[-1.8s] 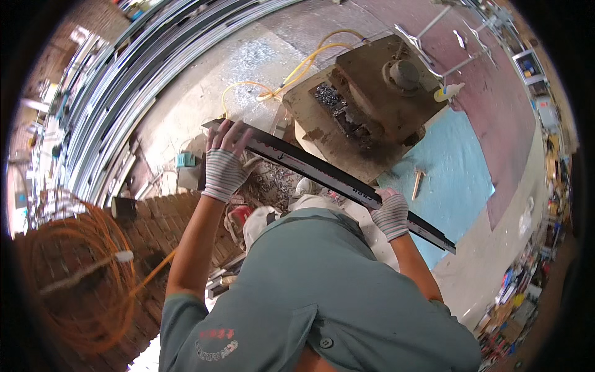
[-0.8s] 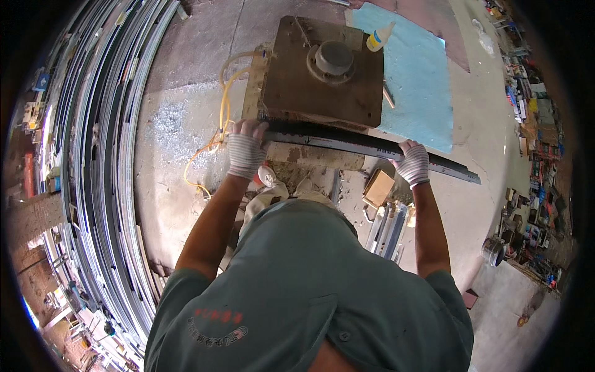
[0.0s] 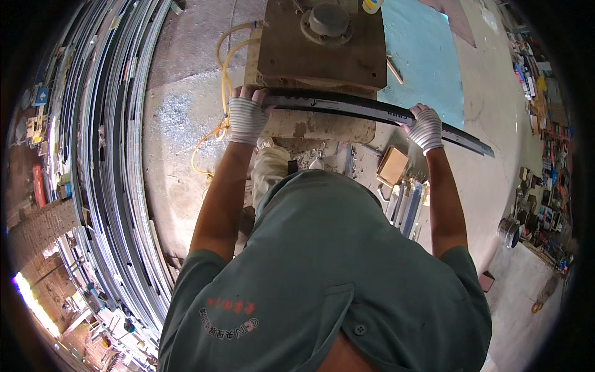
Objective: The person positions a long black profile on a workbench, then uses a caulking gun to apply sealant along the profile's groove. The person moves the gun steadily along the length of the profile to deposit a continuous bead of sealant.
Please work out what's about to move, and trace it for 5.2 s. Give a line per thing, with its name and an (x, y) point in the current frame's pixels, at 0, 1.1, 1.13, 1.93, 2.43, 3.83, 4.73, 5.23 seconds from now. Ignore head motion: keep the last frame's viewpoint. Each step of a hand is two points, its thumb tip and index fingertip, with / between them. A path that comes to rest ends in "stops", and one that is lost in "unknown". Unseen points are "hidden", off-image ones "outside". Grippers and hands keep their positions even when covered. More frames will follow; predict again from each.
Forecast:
long black profile: (346, 105) (345, 106) (346, 106) (345, 103) (345, 102) (356, 101) (363, 104) (358, 120)
left hand: (270, 104)/(266, 90) (269, 107)/(263, 97) (269, 107)/(263, 97) (269, 105)/(262, 94) (266, 103)/(260, 93) (263, 101)/(256, 84) (268, 98)/(258, 82) (258, 114)/(250, 96)
right hand: (401, 125)/(411, 113) (403, 126)/(411, 111) (403, 126)/(411, 111) (399, 123)/(410, 110) (398, 120)/(408, 109) (392, 119)/(405, 107) (387, 118)/(401, 106) (386, 133)/(396, 122)

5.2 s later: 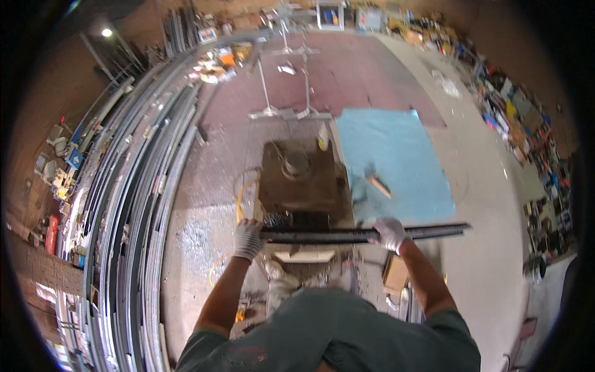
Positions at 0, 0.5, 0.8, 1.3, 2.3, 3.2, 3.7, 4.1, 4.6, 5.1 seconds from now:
long black profile: (344, 236) (318, 247) (289, 243) (279, 229) (277, 227) stops
left hand: (268, 240)/(262, 225) (284, 258)/(279, 247) (252, 247)/(246, 238) (240, 233)/(235, 223) (237, 232)/(235, 219) (241, 228)/(237, 221) (239, 229)/(237, 220) (239, 230)/(237, 219) (241, 228)/(237, 220) (244, 229)/(236, 220)
right hand: (370, 241)/(376, 230) (343, 248)/(343, 235) (359, 243)/(363, 227) (342, 235)/(347, 218) (343, 236)/(348, 220) (343, 233)/(348, 217) (343, 233)/(348, 218) (338, 232)/(346, 217) stops

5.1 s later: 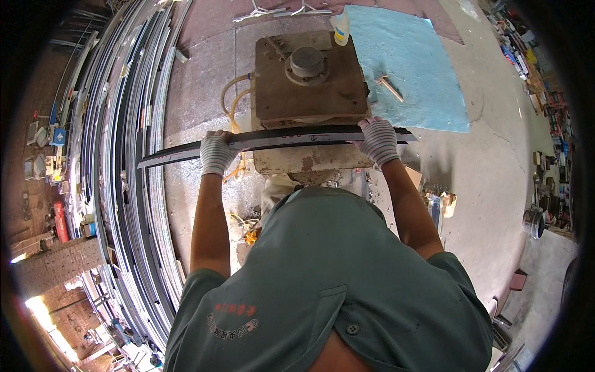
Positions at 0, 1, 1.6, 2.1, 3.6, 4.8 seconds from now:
long black profile: (281, 138) (281, 136) (284, 137) (281, 137) (346, 181) (452, 24)
left hand: (243, 148)/(232, 139) (241, 146)/(230, 139) (246, 147)/(229, 136) (252, 147)/(231, 136) (338, 191)/(341, 174) (451, 23)/(452, 26)
right hand: (352, 143)/(363, 127) (350, 141)/(362, 124) (353, 142)/(366, 121) (354, 140)/(368, 120) (420, 195)/(424, 183) (490, 72)/(497, 64)

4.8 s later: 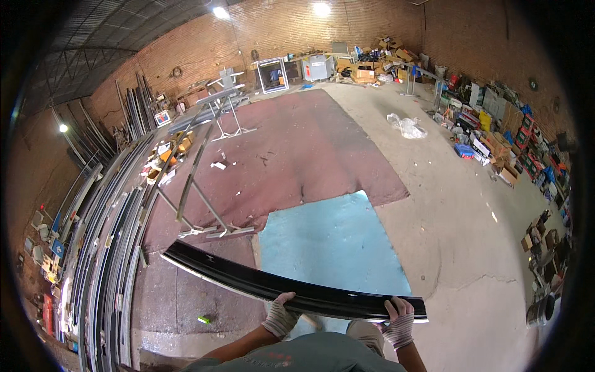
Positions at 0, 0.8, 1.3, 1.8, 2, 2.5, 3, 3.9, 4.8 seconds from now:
long black profile: (293, 293) (295, 186) (294, 131) (279, 112) (275, 111) (265, 95) (247, 90) (224, 94) (221, 100)
left hand: (290, 293)/(294, 295) (299, 181)/(300, 179) (303, 128)/(304, 128) (281, 109)/(281, 108) (276, 107)/(276, 106) (272, 90)/(274, 91) (255, 85)/(258, 87) (236, 113)/(235, 117) (238, 113)/(237, 117)
right hand: (373, 322)/(388, 303) (357, 181)/(356, 168) (341, 131)/(343, 130) (309, 106)/(311, 105) (303, 103)/(305, 103) (285, 91)/(287, 91) (263, 86)/(264, 85) (227, 91)/(229, 91) (221, 98)/(222, 97)

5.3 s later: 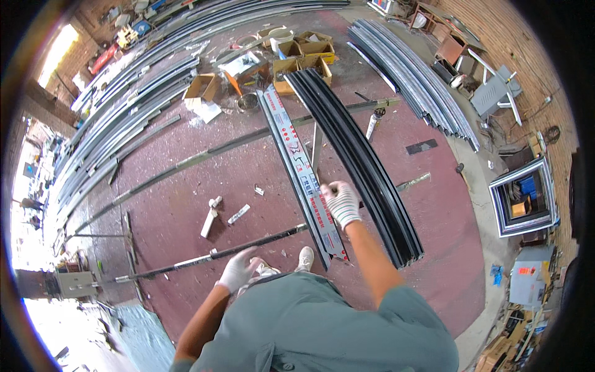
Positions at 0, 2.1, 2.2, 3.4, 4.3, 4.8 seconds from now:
long black profile: (355, 160) (355, 160) (355, 160) (355, 160) (346, 177) (347, 195)
long black profile with white film: (370, 156) (370, 156) (370, 156) (370, 156) (360, 175) (359, 189)
short black profile with printed film: (305, 172) (274, 184) (274, 186) (270, 184) (249, 193) (249, 193)
short black profile: (292, 177) (255, 192) (255, 193) (254, 187) (234, 195) (234, 195)
left hand: (259, 262)/(255, 248) (262, 229)/(251, 215) (261, 230)/(251, 216) (306, 259)/(282, 245) (388, 252)/(367, 236) (381, 270)/(368, 245)
right hand: (327, 187)/(335, 188) (280, 198)/(293, 192) (279, 199)/(292, 192) (396, 311)/(398, 308) (443, 291)/(442, 289) (467, 236)/(466, 232)

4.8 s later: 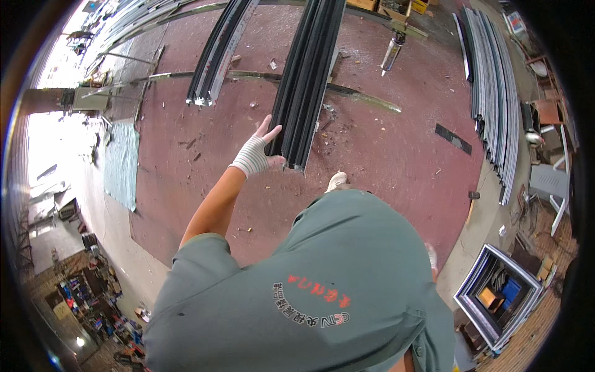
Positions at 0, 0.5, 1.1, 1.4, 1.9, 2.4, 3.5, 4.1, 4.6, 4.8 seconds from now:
long black profile: (299, 74) (301, 59) (307, 26) stops
long black profile with white film: (316, 77) (319, 62) (324, 29) stops
small black utility knife: hidden hidden hidden hidden hidden (380, 24) (403, 28) outside outside outside
left hand: (282, 163)/(281, 126) (281, 163)/(276, 130) (346, 57)/(339, 41) (344, 30)/(337, 17) (297, 34)/(293, 30) (387, 34)/(375, 27) (414, 35)/(410, 40) outside outside outside
right hand: (419, 245)/(423, 243) (425, 219)/(428, 216) (460, 200)/(459, 202) (470, 178)/(469, 179) (476, 143)/(474, 146) (478, 99)/(477, 102) (410, 1)/outside outside outside outside

